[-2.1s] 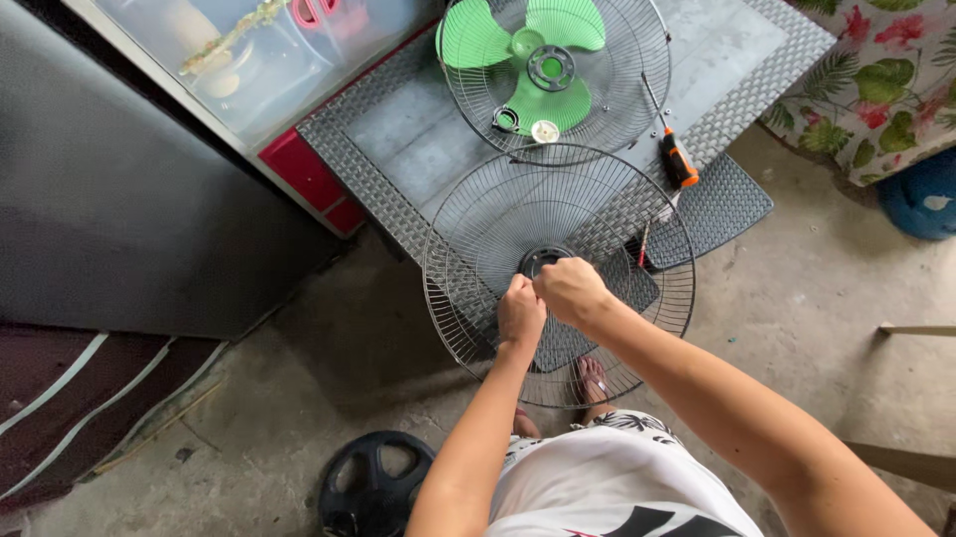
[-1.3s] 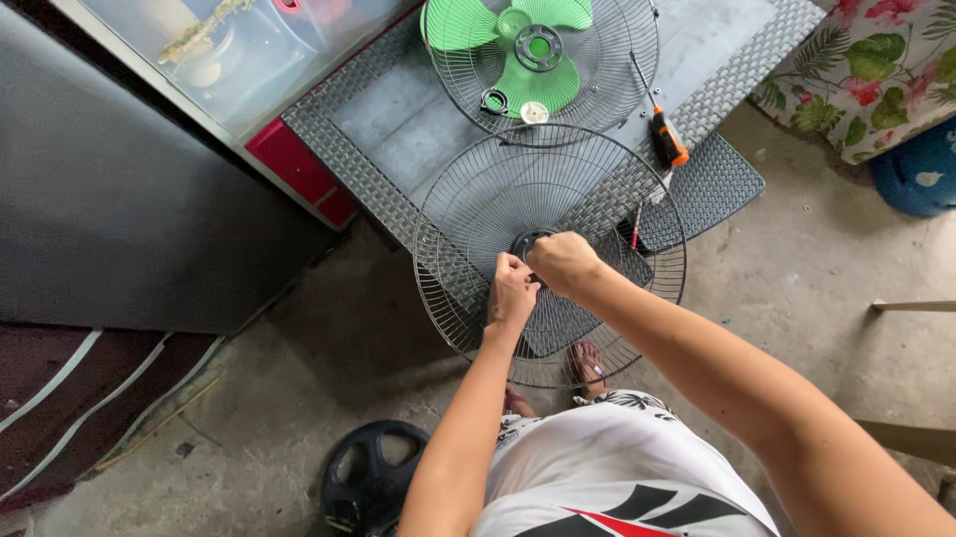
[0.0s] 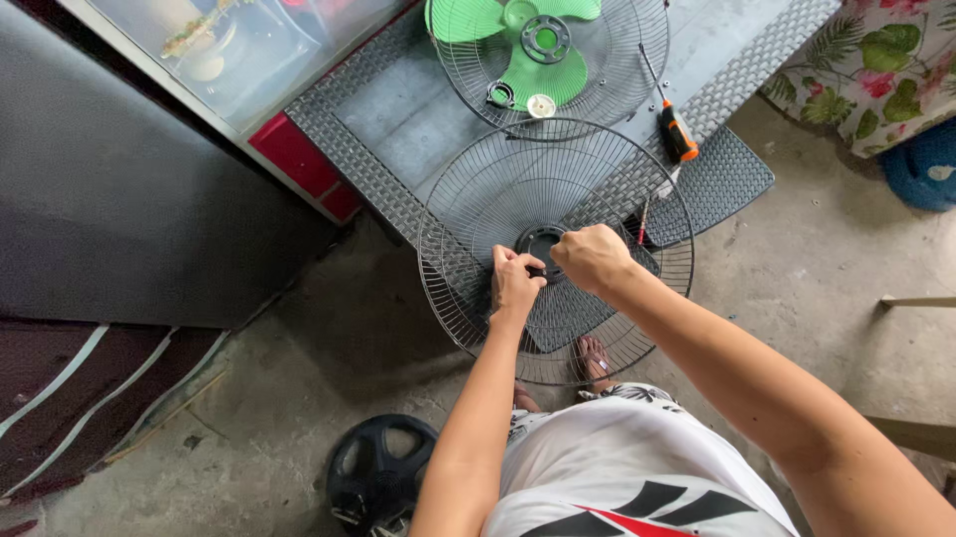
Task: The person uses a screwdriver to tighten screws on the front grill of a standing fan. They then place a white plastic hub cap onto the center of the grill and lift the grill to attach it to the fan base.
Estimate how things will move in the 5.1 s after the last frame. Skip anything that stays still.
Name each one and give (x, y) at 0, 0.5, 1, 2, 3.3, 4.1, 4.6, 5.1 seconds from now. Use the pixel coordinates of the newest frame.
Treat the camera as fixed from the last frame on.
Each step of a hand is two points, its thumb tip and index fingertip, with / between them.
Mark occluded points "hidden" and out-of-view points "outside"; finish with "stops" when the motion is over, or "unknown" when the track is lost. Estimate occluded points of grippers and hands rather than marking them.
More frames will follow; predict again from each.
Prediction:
right hand: (574, 261)/(579, 266) (575, 267)/(578, 271) (573, 262)/(578, 264) (566, 274)/(572, 271) (561, 282)/(560, 282) (566, 266)/(564, 261) (560, 251)/(562, 253) (561, 267)/(564, 269)

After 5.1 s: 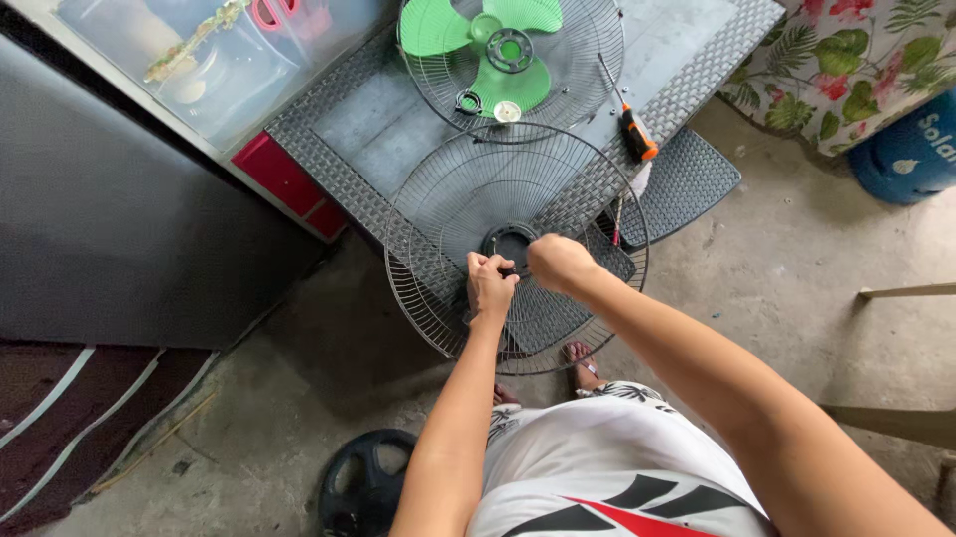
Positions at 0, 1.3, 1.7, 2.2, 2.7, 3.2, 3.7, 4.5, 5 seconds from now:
wire fan grill with solid black hub: (512, 251) (516, 249) (515, 254) (483, 275) (500, 294) stops
wire fan grill with open ring hub: (509, 51) (509, 51) (509, 51) (509, 51) (509, 51) (509, 51) (509, 51) (545, 53) (524, 65)
small dark-handled screwdriver: (526, 270) (557, 266) (575, 263) (625, 212) (592, 203) (641, 181) stops
left hand: (517, 276)/(508, 264) (520, 275)/(516, 272) (549, 293)/(524, 266) (509, 280)/(491, 278) (526, 207)/(513, 200) (617, 153)/(606, 132) (610, 144)/(612, 127) (627, 120)/(626, 98) (597, 106)/(606, 86)
right hand: (538, 267)/(542, 269) (556, 273)/(558, 275) (570, 272)/(572, 270) (630, 226)/(628, 218) (595, 212)/(591, 194) (674, 114)/(674, 94) (640, 131)/(639, 125) (591, 116)/(600, 104) (605, 127)/(605, 121)

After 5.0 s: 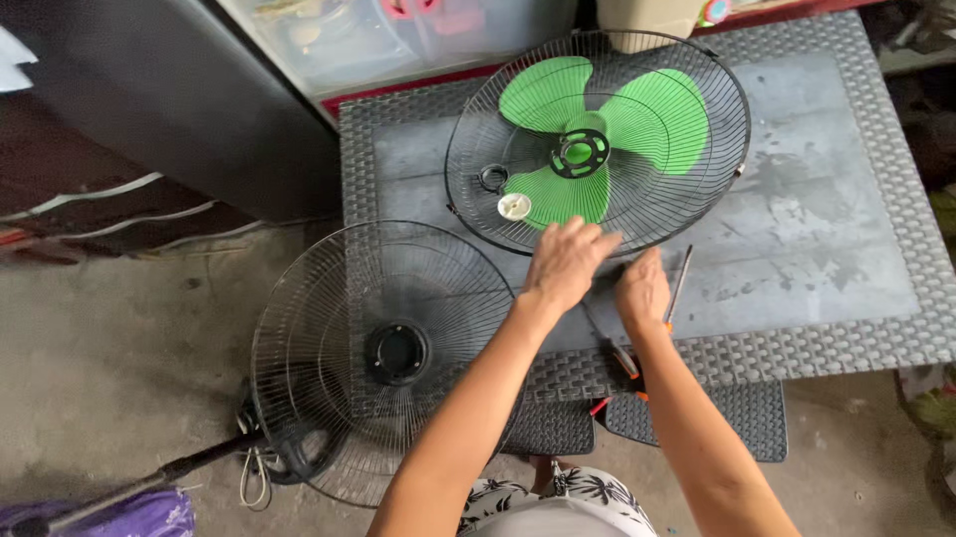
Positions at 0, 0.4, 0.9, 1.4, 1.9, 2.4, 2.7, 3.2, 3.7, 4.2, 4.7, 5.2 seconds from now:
wire fan grill with open ring hub: (580, 152) (590, 153) (461, 242) (436, 276) (442, 277) (542, 180) (526, 207) (467, 217) (383, 252) (339, 270) (364, 280) (400, 261)
white plastic hub cap: (514, 206) (514, 206) (514, 206) (377, 296) (317, 303) (392, 331) (390, 333) (375, 363) (350, 370) stops
black plastic ring nut: (493, 178) (493, 178) (493, 178) (362, 269) (315, 302) (386, 314) (389, 313) (358, 357) (320, 412) (270, 446) (283, 435) (321, 411)
left hand: (591, 247)/(617, 233) (543, 275)/(570, 273) (437, 406)/(445, 389) (366, 324)/(349, 279) (315, 296)/(305, 303) (359, 313)/(394, 303) (370, 315)/(382, 301) (364, 337)/(373, 305) (313, 398)/(324, 348) (259, 434)/(271, 375) (270, 423)/(289, 371) (308, 400)/(330, 350)
right hand: (636, 263)/(644, 256) (656, 278)/(638, 270) (547, 348)/(524, 309) (522, 363)/(500, 333) (545, 350)/(530, 334) (620, 329)/(612, 296) (616, 332)/(603, 302) (562, 331)/(548, 306) (524, 342)/(518, 332) (449, 362)/(439, 351) (442, 350)/(433, 336) (488, 331)/(480, 319)

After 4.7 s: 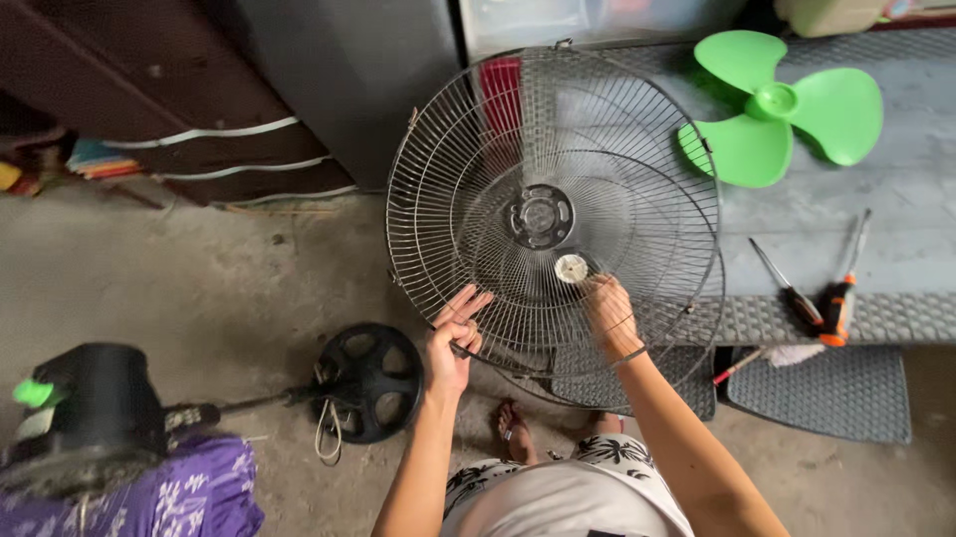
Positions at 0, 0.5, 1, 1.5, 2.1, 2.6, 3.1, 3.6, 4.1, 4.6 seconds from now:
wire fan grill with open ring hub: (539, 216) (582, 201) (656, 200) (667, 234) (595, 245) (473, 333) (244, 469) (235, 474) (253, 438) (251, 381)
black plastic ring nut: (457, 349) (499, 331) (574, 325) (582, 350) (510, 410) (349, 504) outside outside outside outside
left hand: (462, 330)/(472, 288) (501, 312)/(513, 273) (572, 308)/(580, 270) (578, 335)/(587, 297) (511, 383)/(519, 330) (381, 469)/(374, 426) outside outside outside (51, 527)/(50, 497)
right hand: (588, 299)/(582, 283) (656, 276)/(645, 266) (707, 316)/(703, 296) (677, 320)/(673, 296) (772, 316)/(754, 297) (610, 415)/(614, 358) (443, 441)/(430, 405) (429, 460)/(403, 453) (418, 463)/(407, 450) (390, 418)/(379, 405)

